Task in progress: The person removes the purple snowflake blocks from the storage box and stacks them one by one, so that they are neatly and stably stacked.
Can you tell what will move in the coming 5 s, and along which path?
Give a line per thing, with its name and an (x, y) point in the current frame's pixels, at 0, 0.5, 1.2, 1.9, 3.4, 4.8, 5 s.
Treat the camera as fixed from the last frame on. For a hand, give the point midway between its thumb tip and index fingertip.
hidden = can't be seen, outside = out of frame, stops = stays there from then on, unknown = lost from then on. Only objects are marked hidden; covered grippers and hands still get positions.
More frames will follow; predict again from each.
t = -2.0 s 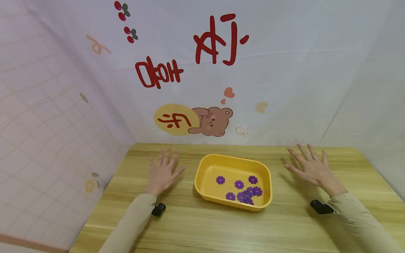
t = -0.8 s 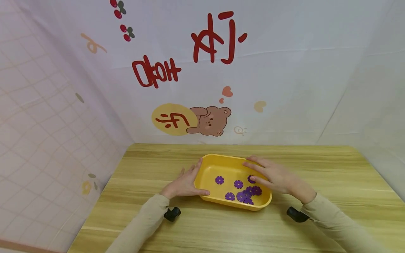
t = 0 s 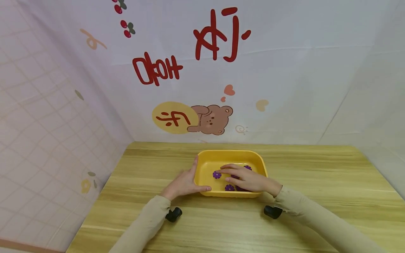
purple snowflake block: (217, 175) (217, 175) (217, 177) (220, 188) (217, 184) (253, 162) (258, 159)
right hand: (223, 178) (216, 174) (215, 178) (217, 189) (218, 186) (254, 164) (259, 161)

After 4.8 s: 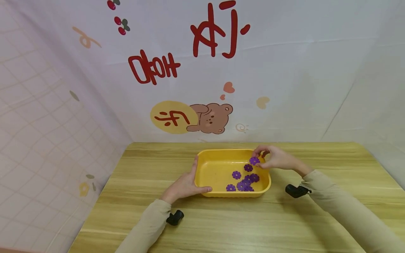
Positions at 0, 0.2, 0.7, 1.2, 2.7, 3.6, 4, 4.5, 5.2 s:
purple snowflake block: (254, 161) (260, 158) (269, 153) (275, 158) stops
right hand: (256, 163) (261, 160) (271, 155) (277, 159) (280, 148) (253, 158) (241, 164) (236, 169) (231, 180)

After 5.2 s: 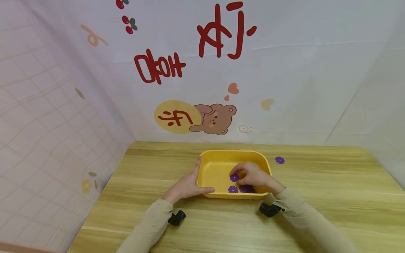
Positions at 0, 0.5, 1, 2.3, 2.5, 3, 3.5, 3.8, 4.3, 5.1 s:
purple snowflake block: (234, 178) (233, 180) (233, 178) (258, 167) (263, 163) (272, 158) (279, 158) stops
right hand: (234, 181) (233, 183) (232, 182) (257, 168) (262, 165) (272, 160) (279, 159) stops

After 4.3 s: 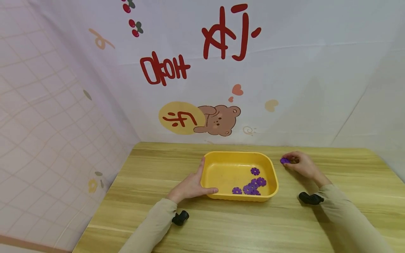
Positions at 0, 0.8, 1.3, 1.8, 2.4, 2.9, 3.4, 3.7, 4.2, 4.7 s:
purple snowflake block: (255, 171) (255, 171) (255, 171) (255, 171) (255, 171) (255, 171) (255, 171) (255, 171) (245, 171) (239, 176)
right hand: (285, 161) (285, 161) (284, 161) (286, 156) (273, 155) (261, 158) (248, 164) (246, 165) (239, 176) (238, 179)

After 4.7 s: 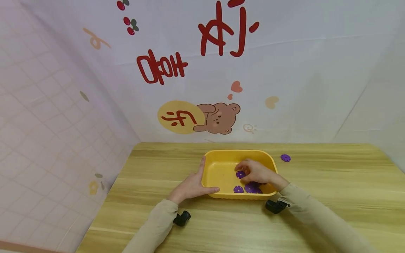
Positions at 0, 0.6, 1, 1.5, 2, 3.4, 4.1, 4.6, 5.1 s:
purple snowflake block: (240, 174) (238, 177) (237, 173) (239, 166) (253, 163) (285, 156) stops
right hand: (240, 178) (238, 179) (237, 176) (240, 170) (253, 166) (287, 157) (287, 158) (287, 158) (283, 154)

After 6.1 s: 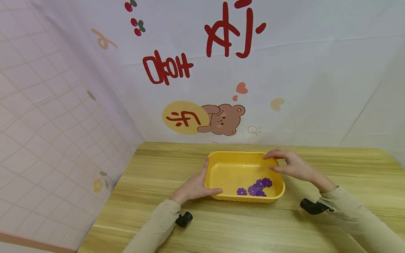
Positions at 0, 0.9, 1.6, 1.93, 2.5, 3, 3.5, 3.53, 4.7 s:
purple snowflake block: (242, 192) (242, 192) (241, 190) (241, 190) (241, 189) (240, 190) (238, 184) (239, 184) (271, 162)
right hand: (268, 165) (244, 190) (240, 194) (240, 193) (241, 193) (238, 194) (239, 188) (240, 187) (272, 165)

